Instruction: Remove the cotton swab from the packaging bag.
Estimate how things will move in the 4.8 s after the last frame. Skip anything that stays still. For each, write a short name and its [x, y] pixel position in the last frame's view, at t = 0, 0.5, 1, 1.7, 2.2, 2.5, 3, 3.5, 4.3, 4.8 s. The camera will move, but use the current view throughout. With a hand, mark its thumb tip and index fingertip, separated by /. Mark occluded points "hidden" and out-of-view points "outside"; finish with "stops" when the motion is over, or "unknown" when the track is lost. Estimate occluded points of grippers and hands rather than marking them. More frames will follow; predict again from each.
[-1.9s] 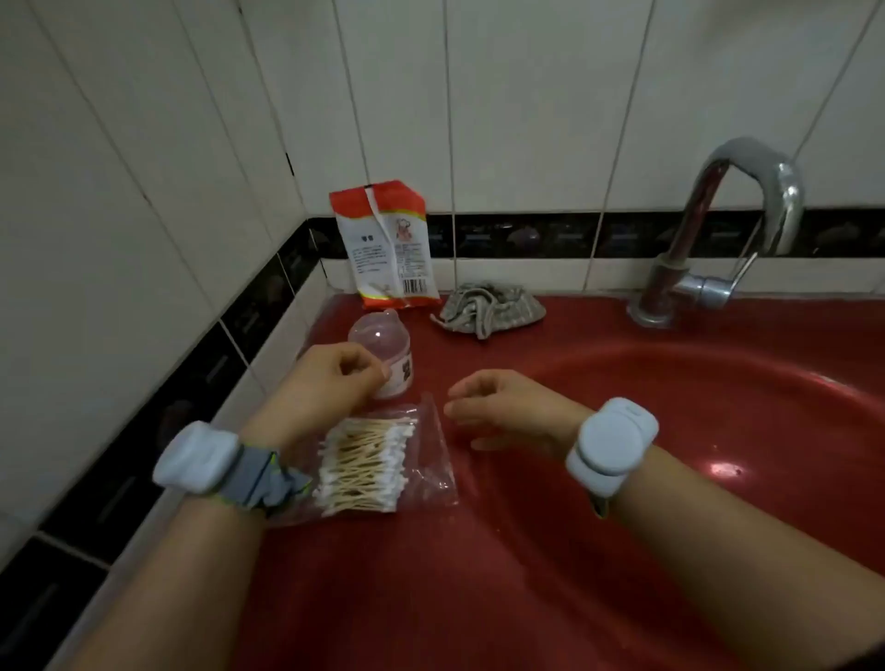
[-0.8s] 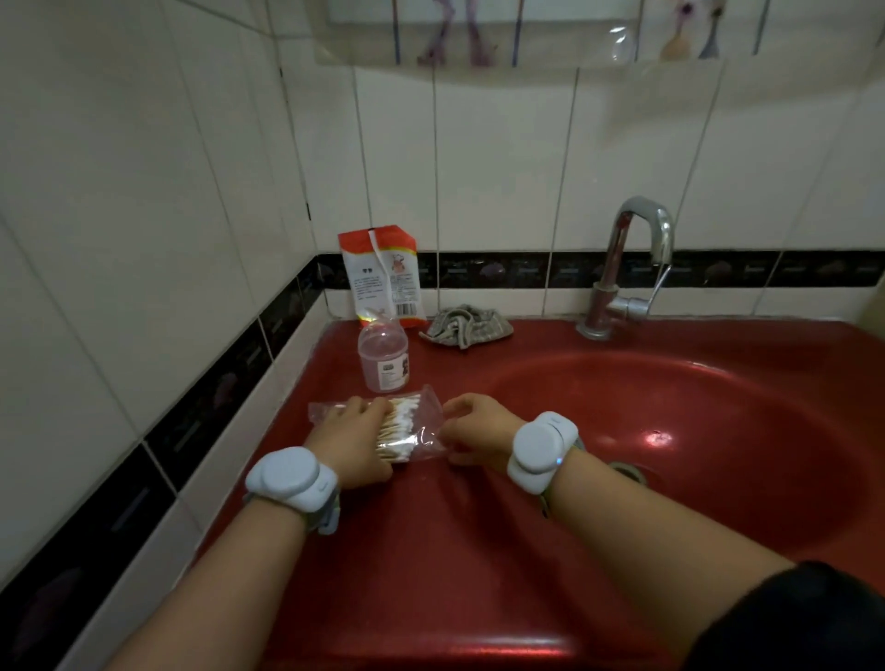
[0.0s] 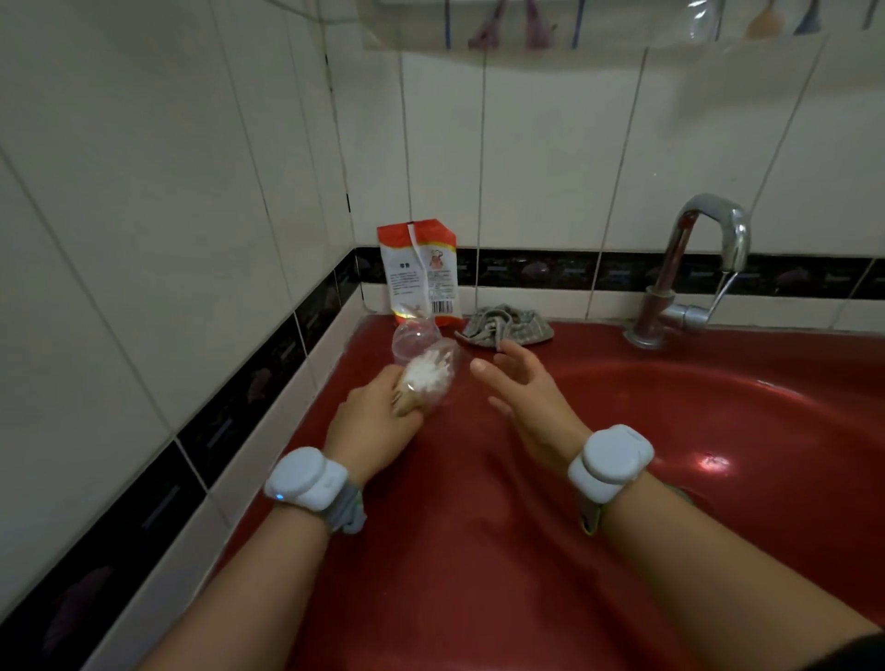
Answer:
clear plastic packaging bag: [425, 380] [452, 411] [468, 399] [447, 412] [444, 424] [450, 421] [444, 421] [433, 413] [453, 424] [489, 407]
large bundle of cotton swabs: [422, 380] [455, 383] [471, 381] [463, 397] [452, 404] [448, 404] [438, 406] [429, 405] [386, 419] [377, 419]
single cotton swab: hidden hidden hidden [510, 466] [509, 470] [502, 470] [497, 467] [498, 452] [490, 451] [529, 432]
left hand: [425, 407]/[415, 382] [457, 399]/[456, 388] [476, 420]/[451, 376] [357, 388]/[345, 363] [414, 404]/[432, 410] [414, 391]/[441, 402] [440, 403]/[458, 408] [410, 375]/[455, 391] [398, 417]/[401, 416] [381, 411]/[351, 414]
right hand: [472, 366]/[491, 343] [458, 375]/[437, 380] [458, 380]/[448, 377] [458, 399]/[453, 397] [452, 408]/[438, 403] [446, 401]/[433, 402] [440, 395]/[426, 402] [447, 358]/[425, 395] [456, 385]/[446, 388] [498, 364]/[487, 365]

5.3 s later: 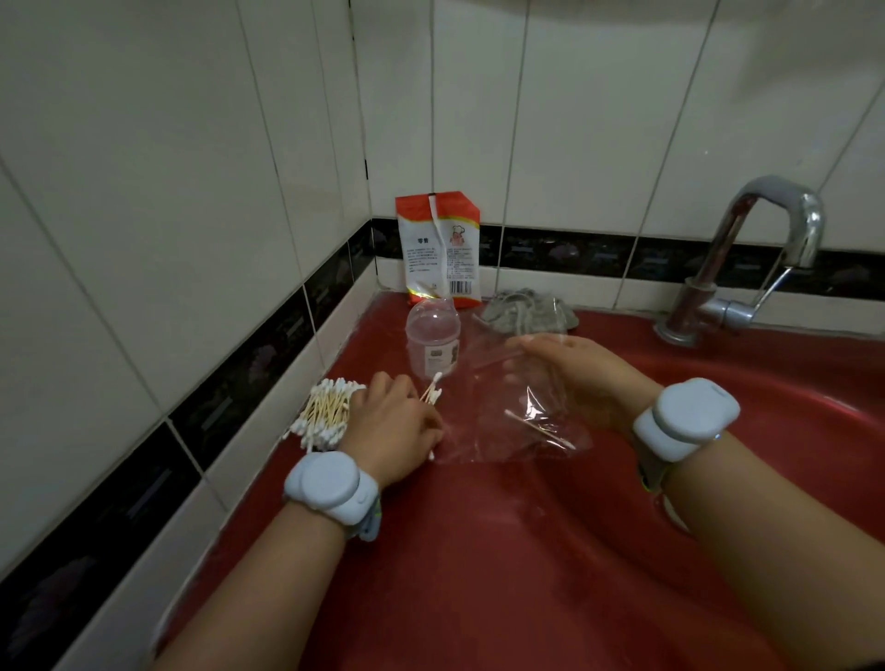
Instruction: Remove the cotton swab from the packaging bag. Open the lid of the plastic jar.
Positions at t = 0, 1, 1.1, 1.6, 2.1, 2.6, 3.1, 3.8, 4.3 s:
clear plastic packaging bag: [507, 398] [480, 399] [480, 400] [475, 391] [514, 361] [466, 320] [365, 278] [388, 297] [419, 322]
small clear plastic jar with flip lid: [433, 340] [433, 340] [433, 340] [433, 340] [433, 340] [433, 340] [433, 340] [470, 316] [477, 341]
single cotton swab: [539, 430] [517, 442] [520, 443] [484, 423] hidden hidden hidden hidden hidden
left hand: [445, 421]/[446, 412] [495, 431]/[492, 434] [496, 446]/[494, 440] [465, 435]/[474, 437] [371, 412]/[382, 421] [466, 371]/[467, 365] [353, 303]/[364, 299] [375, 326]/[387, 331] [386, 322]/[405, 323]
right hand: [517, 341]/[503, 346] [494, 338]/[478, 344] [484, 337]/[470, 345] [492, 333]/[477, 343] [549, 315]/[542, 323] [516, 297]/[495, 301] [459, 341]/[480, 317] [444, 339]/[476, 315] [456, 372]/[476, 325]

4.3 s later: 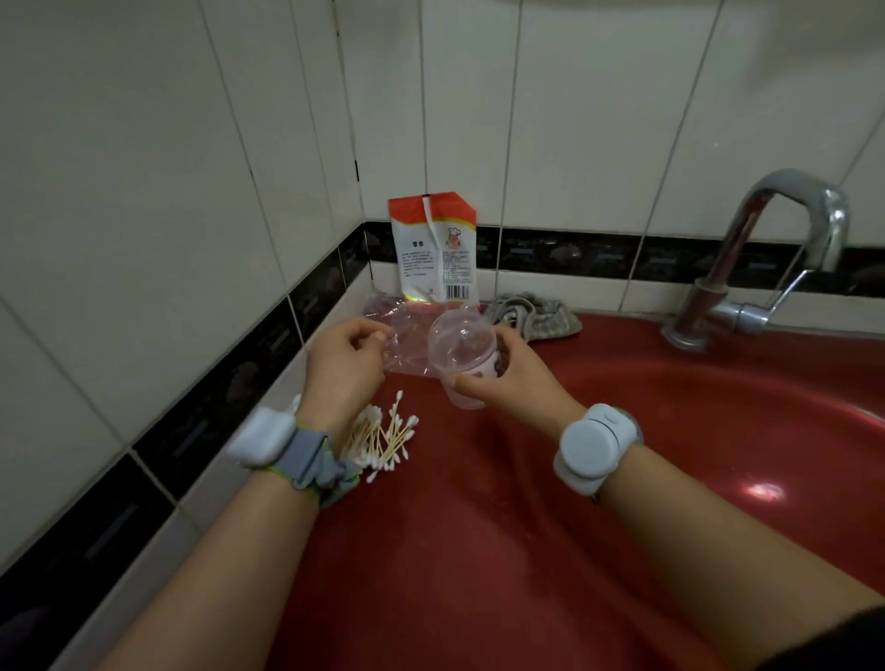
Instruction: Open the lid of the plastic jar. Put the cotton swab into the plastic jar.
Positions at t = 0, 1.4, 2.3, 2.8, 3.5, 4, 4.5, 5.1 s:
large bundle of cotton swabs: [376, 439] [376, 439] [387, 434] [387, 433] [418, 465] stops
small clear plastic jar with flip lid: [465, 357] [462, 402] [474, 391] [470, 392] [466, 393] [486, 388] [519, 382] [477, 392]
small bunch of cotton swabs: hidden hidden hidden [356, 386] [298, 354] [382, 379] [449, 422] [433, 362]
left hand: [374, 333]/[394, 334] [360, 365]/[347, 365] [348, 412]/[332, 427] [362, 397]/[356, 399] [313, 345]/[314, 335] [398, 381]/[403, 376] [466, 428]/[465, 440] [434, 371]/[428, 364]
right hand: [448, 384]/[471, 333] [437, 425]/[461, 358] [439, 414]/[475, 347] [436, 417]/[468, 349] [433, 416]/[468, 348] [451, 399]/[489, 338] [474, 388]/[522, 334] [451, 425]/[479, 344]

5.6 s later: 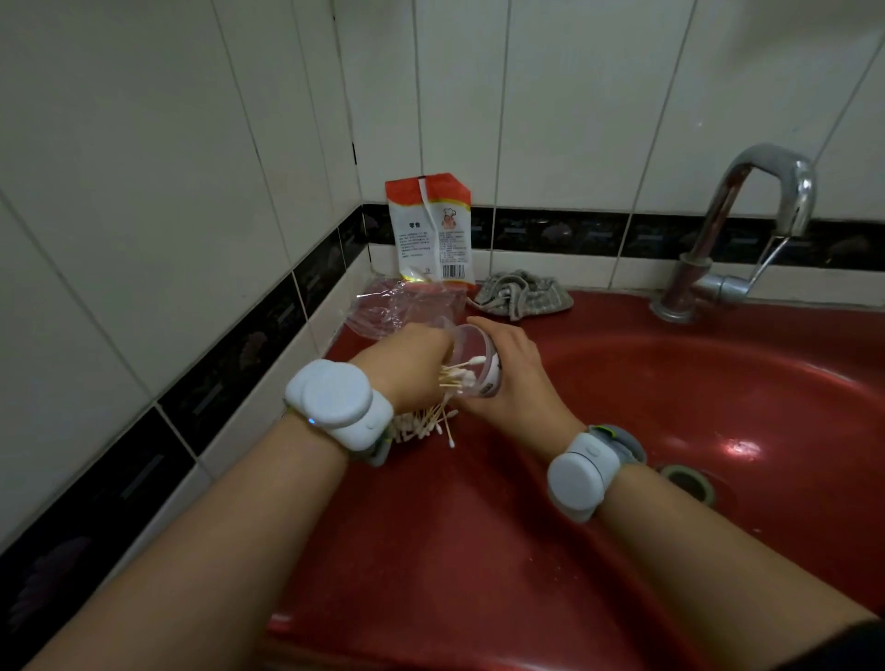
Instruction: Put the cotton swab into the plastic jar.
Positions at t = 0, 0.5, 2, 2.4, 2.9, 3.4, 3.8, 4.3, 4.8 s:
small clear plastic jar with flip lid: [473, 361] [471, 364] [461, 359] [451, 362] [448, 352] [466, 348] [469, 349] stops
small bunch of cotton swabs: [458, 375] [455, 375] [452, 380] [443, 382] [438, 372] [456, 365] [458, 367] [450, 371] [458, 373]
single cotton swab: [294, 403] [294, 403] [294, 403] [294, 403] [312, 387] [329, 371] [343, 358] hidden hidden
left hand: [449, 376]/[450, 348] [451, 378]/[457, 352] [445, 363]/[452, 356] [433, 371]/[440, 366] [310, 386]/[311, 387] [314, 401]/[312, 405] [335, 375]/[325, 383] [391, 401]/[365, 398] [397, 404]/[372, 392]
right hand: [446, 397]/[466, 320] [445, 400]/[467, 322] [439, 393]/[450, 316] [426, 395]/[436, 319] [430, 391]/[449, 309] [441, 381]/[469, 307] [444, 381]/[470, 309] [440, 387]/[465, 311] [444, 391]/[471, 315]

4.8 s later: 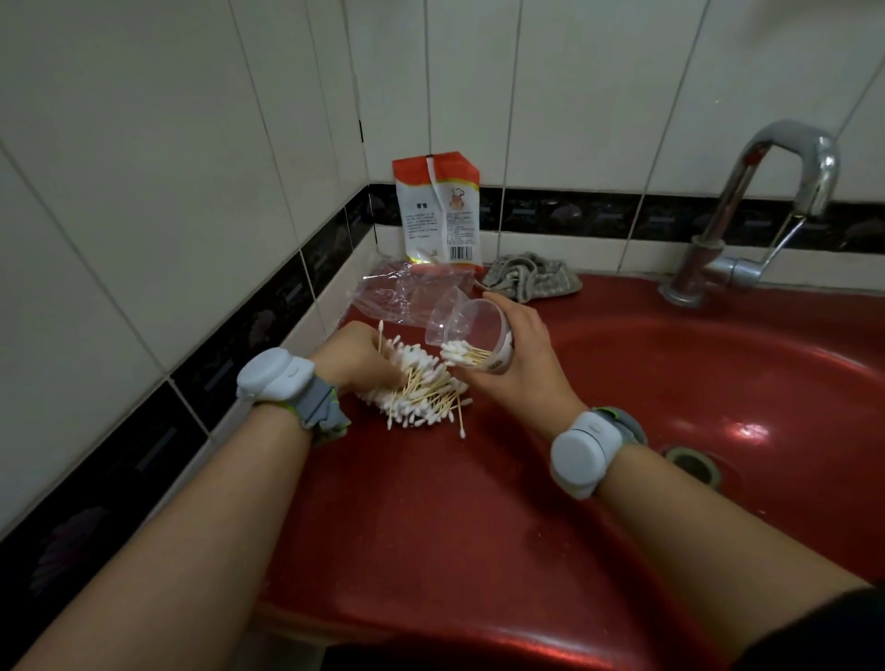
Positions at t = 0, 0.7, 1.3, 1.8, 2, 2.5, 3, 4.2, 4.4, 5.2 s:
small bunch of cotton swabs: [467, 354] [465, 357] [456, 361] [454, 361] [453, 362] [464, 347] [470, 333] hidden hidden hidden
small bunch of cotton swabs: [389, 351] [365, 339] [361, 343] [355, 324] [354, 339] [358, 343] [366, 331] [366, 324] [354, 320] [359, 300]
left hand: [406, 385]/[381, 372] [383, 350]/[368, 355] [373, 339]/[366, 340] [347, 320]/[343, 319] [353, 327]/[348, 340] [366, 343]/[367, 345] [361, 325]/[360, 324] [364, 317]/[361, 315] [351, 313]/[346, 310] [359, 292]/[355, 290]
right hand: [453, 372]/[481, 296] [454, 376]/[479, 298] [447, 381]/[470, 301] [445, 382]/[469, 303] [442, 383]/[466, 304] [448, 365]/[481, 288] [455, 356]/[499, 302] [411, 295]/[411, 307] [420, 308]/[419, 317] [416, 341]/[401, 333]

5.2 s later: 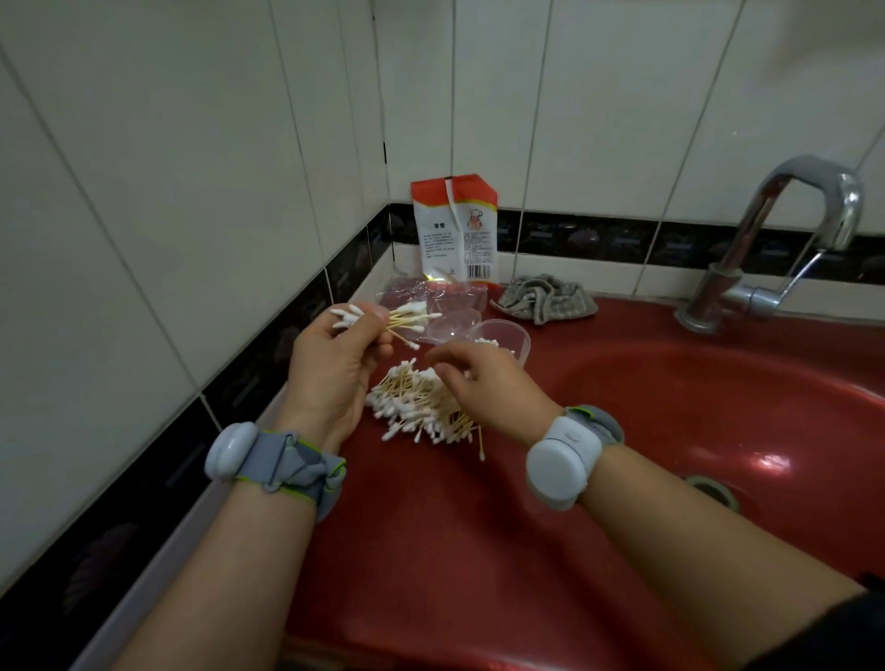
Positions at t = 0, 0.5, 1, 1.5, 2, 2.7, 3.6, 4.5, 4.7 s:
small clear plastic jar with flip lid: [501, 344] [497, 357] [481, 343] [475, 336] [465, 337] [474, 339] [472, 341] [480, 345] [480, 340]
small bunch of cotton swabs: hidden [490, 357] [478, 362] [471, 358] hidden hidden hidden hidden hidden
small bunch of cotton swabs: [386, 320] [400, 315] [429, 320] [443, 322] [456, 343] [475, 347] [465, 352] [477, 352] [480, 352]
left hand: [386, 311]/[382, 310] [399, 308]/[394, 307] [426, 316]/[427, 315] [449, 312]/[448, 317] [423, 299]/[442, 299] [473, 349]/[480, 339] [438, 295]/[437, 293] [491, 368]/[486, 360] [469, 342]/[477, 338]
right hand: [438, 361]/[423, 352] [497, 376]/[532, 323] [475, 372]/[493, 309] [473, 365]/[486, 300] [466, 367]/[477, 301] [471, 369]/[481, 305] [467, 374]/[485, 306] [473, 374]/[480, 313] [474, 366]/[487, 306]

